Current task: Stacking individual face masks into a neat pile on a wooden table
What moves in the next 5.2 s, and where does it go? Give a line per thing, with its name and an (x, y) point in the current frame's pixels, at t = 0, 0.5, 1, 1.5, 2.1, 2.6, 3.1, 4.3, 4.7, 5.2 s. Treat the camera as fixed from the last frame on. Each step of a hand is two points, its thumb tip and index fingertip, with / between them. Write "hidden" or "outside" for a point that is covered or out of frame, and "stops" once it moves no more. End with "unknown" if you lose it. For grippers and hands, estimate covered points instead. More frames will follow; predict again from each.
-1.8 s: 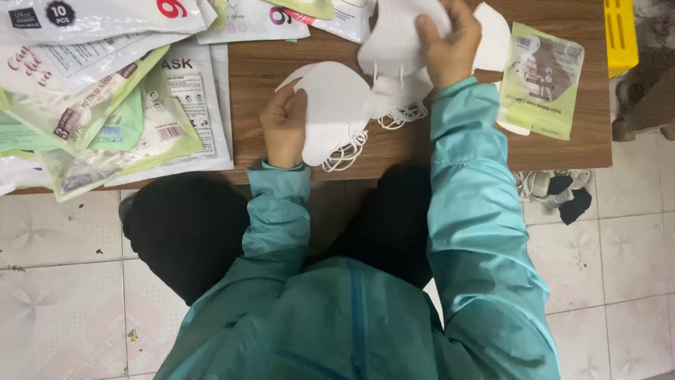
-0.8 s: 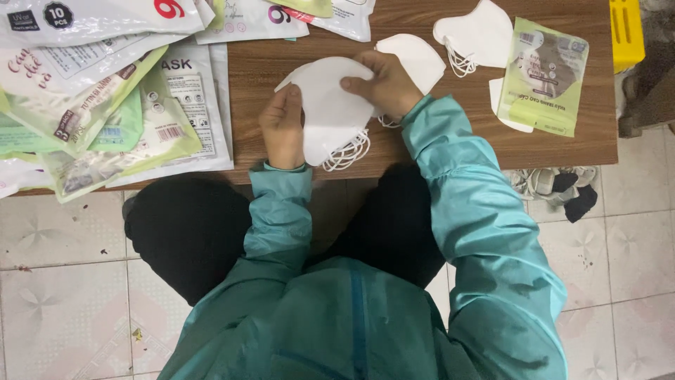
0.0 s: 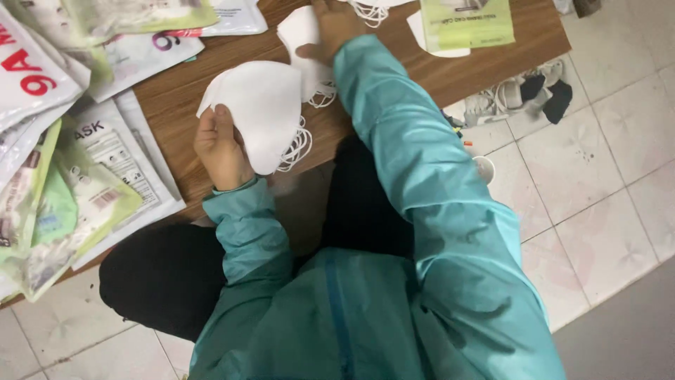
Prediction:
stack of white face masks: (258, 111) (273, 108) (268, 114) (265, 118) (258, 124) (277, 122) (279, 111) (285, 107) (290, 108) (291, 100)
white folded face mask: (262, 112) (278, 110) (273, 115) (273, 120) (269, 128) hidden hidden hidden hidden hidden
white folded face mask: (304, 44) (304, 44) (292, 50) (271, 84) (245, 148) (274, 120) (279, 110) (282, 96) (285, 95) hidden
white folded face mask: hidden hidden hidden hidden hidden hidden (311, 24) (311, 24) (309, 30) (289, 74)
left hand: (220, 108)/(227, 100) (241, 101)/(252, 107) (233, 108)/(241, 116) (235, 111)/(236, 107) (234, 115)/(243, 118) (254, 108)/(250, 96) (257, 95)/(260, 93) (267, 103)/(266, 90) (275, 102)/(271, 89) (259, 81)/(265, 80)
right hand: (298, 54)/outside (304, 52)/(310, 1) (295, 45)/(297, 25) (275, 53)/(292, 21) (293, 57)/(309, 43) (297, 72)/(284, 55) (280, 95)/(281, 80) (306, 43)/outside (325, 16)/(328, 3) (306, 59)/(304, 47)

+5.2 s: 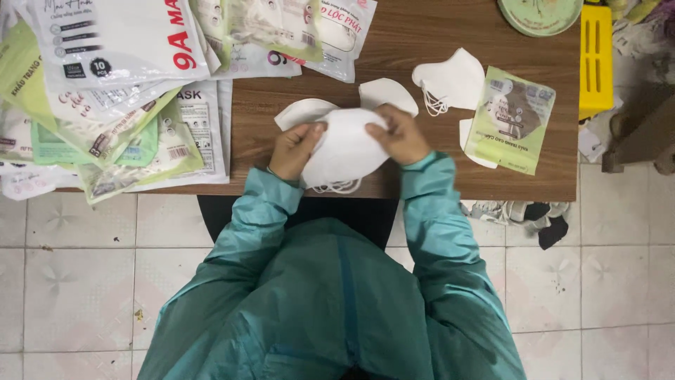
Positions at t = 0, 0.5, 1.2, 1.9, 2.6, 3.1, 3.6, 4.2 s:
stack of white face masks: (337, 151) (326, 152) (323, 149) stops
white folded face mask: (347, 146) (328, 152) (323, 149) (322, 148) hidden hidden hidden hidden
white folded face mask: (388, 96) (388, 96) (388, 96) (371, 106) (329, 142) (322, 149) stops
left hand: (319, 125)/(325, 125) (305, 132)/(310, 130) (302, 129)/(309, 132) (301, 128)/(306, 134) (303, 124)/(311, 131) (305, 131)/(309, 133) (306, 127)/(307, 125) (300, 128)/(307, 128)
right hand: (365, 125)/(369, 116) (389, 104)/(414, 86) (395, 103)/(406, 92) (400, 94)/(403, 92) (364, 113)/(367, 109) (384, 102)/(401, 98) (383, 113)/(409, 101) (386, 110)/(407, 98)

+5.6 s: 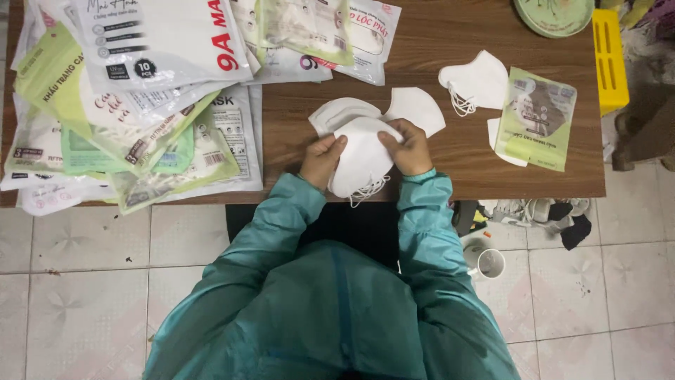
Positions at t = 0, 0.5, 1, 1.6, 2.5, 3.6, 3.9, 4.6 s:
stack of white face masks: (361, 157) (364, 156) (366, 153) (364, 154) (374, 162) (365, 152) (359, 155) (364, 151)
white folded face mask: (363, 154) (385, 165) (386, 163) (377, 169) hidden hidden hidden hidden
white folded face mask: (416, 111) (416, 111) (417, 123) (415, 132) (388, 163) (370, 155) hidden hidden
white folded face mask: hidden hidden hidden hidden (417, 116) (428, 107) (383, 136) (366, 152)
left hand: (348, 137)/(351, 136) (345, 136)/(349, 142) (342, 136)/(347, 146) (343, 137)/(348, 146) (356, 141)/(360, 141) (343, 136)/(348, 136) (343, 133)/(349, 133) (344, 142)/(336, 156)
right hand: (375, 133)/(379, 128) (412, 120)/(436, 105) (416, 123)/(429, 111) (429, 122)/(438, 111) (413, 134)/(417, 130) (445, 107)/(457, 100) (407, 125)/(417, 104) outside

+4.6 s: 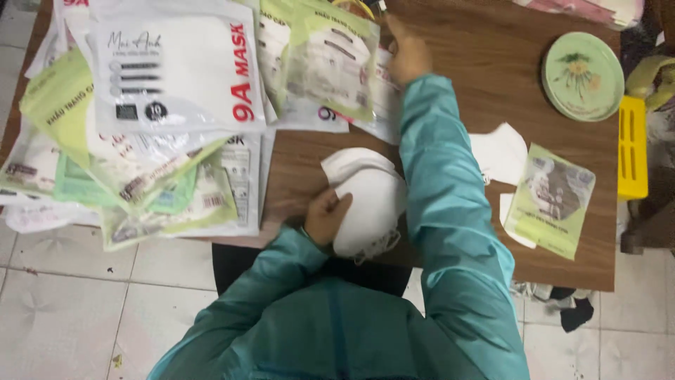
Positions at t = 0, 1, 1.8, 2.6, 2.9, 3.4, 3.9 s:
stack of white face masks: (369, 209) (367, 211) (363, 211) (361, 203) (364, 208) (354, 199) (339, 197)
white folded face mask: (370, 211) (368, 212) (363, 212) (361, 204) (363, 212) (350, 198) (337, 197)
loose pile of white face masks: (354, 165) (354, 165) (354, 165) (354, 165) (354, 165) (378, 176) (394, 198)
left hand: (349, 197)/(339, 210) (346, 200)/(329, 215) (348, 202)/(349, 204) (344, 195)/(350, 194) (344, 196)/(344, 208) (325, 178)/(325, 180) (314, 185)/(317, 173)
right hand: (394, 57)/(381, 19) (414, 26)/outside outside outside (402, 10)/outside (385, 164)/(389, 146) (387, 200)/(421, 158)

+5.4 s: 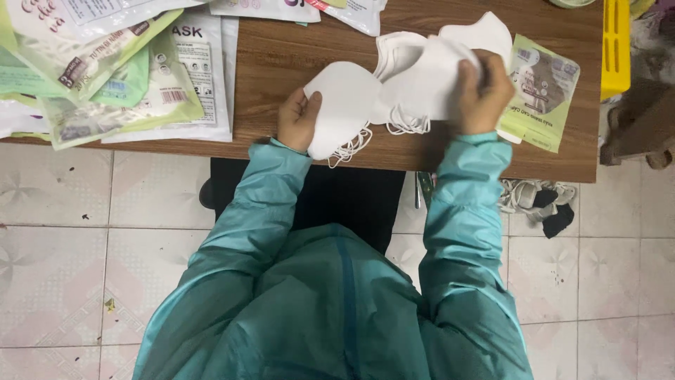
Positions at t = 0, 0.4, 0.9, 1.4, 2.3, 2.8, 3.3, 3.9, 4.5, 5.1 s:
white folded face mask: (427, 82) (382, 105) (343, 115) (337, 111) (341, 112) (338, 107) (342, 112) (344, 111) (335, 113) hidden
white folded face mask: hidden hidden (427, 64) (427, 64) (427, 64) (427, 64) (427, 64) (418, 70) (448, 26) (357, 100)
left hand: (317, 94)/(323, 89) (322, 99)/(327, 88) (324, 102)/(332, 90) (323, 96)/(326, 88) (321, 99)/(327, 91) (325, 100)/(307, 64) (326, 105)/(331, 92) (329, 105)/(334, 94) (325, 100)/(329, 93) (320, 99)/(328, 102)
right hand: (468, 63)/(466, 57) (408, 70)/(414, 58) (356, 81)/(361, 76) (353, 75)/(353, 74) (360, 78)/(365, 74) (373, 70)/(373, 65) (411, 85)/(443, 61) (412, 85)/(440, 71) (465, 59)/(475, 63) (384, 74)/(388, 69)

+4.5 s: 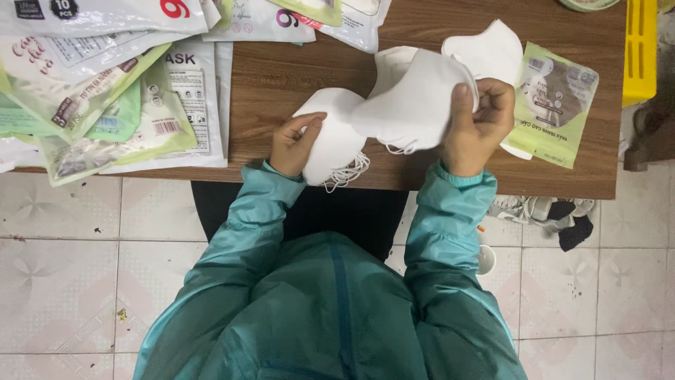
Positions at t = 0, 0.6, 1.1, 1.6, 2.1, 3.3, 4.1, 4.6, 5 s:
stack of white face masks: (332, 135) (339, 138) (340, 138) (340, 139) stops
white folded face mask: (415, 102) (342, 141) (344, 139) (344, 142) (340, 148) hidden hidden hidden hidden
white folded face mask: hidden (419, 96) (419, 96) (411, 100) (405, 97) (339, 140) (347, 152) (350, 147) (342, 151)
left hand: (320, 123)/(325, 115) (316, 120)/(325, 124) (319, 124)/(322, 138) (318, 122)/(326, 122) (318, 121)/(326, 123) (323, 121)/(329, 123) (326, 130)/(333, 134) (320, 121)/(329, 126) (320, 120)/(327, 122)
right hand: (465, 84)/(477, 87) (380, 96)/(385, 91) (407, 101)/(446, 66) (408, 103)/(432, 80) (415, 97)/(442, 64) (339, 136)/(353, 108) (352, 136)/(357, 123) (388, 104)/(389, 94) (416, 107)/(452, 73)

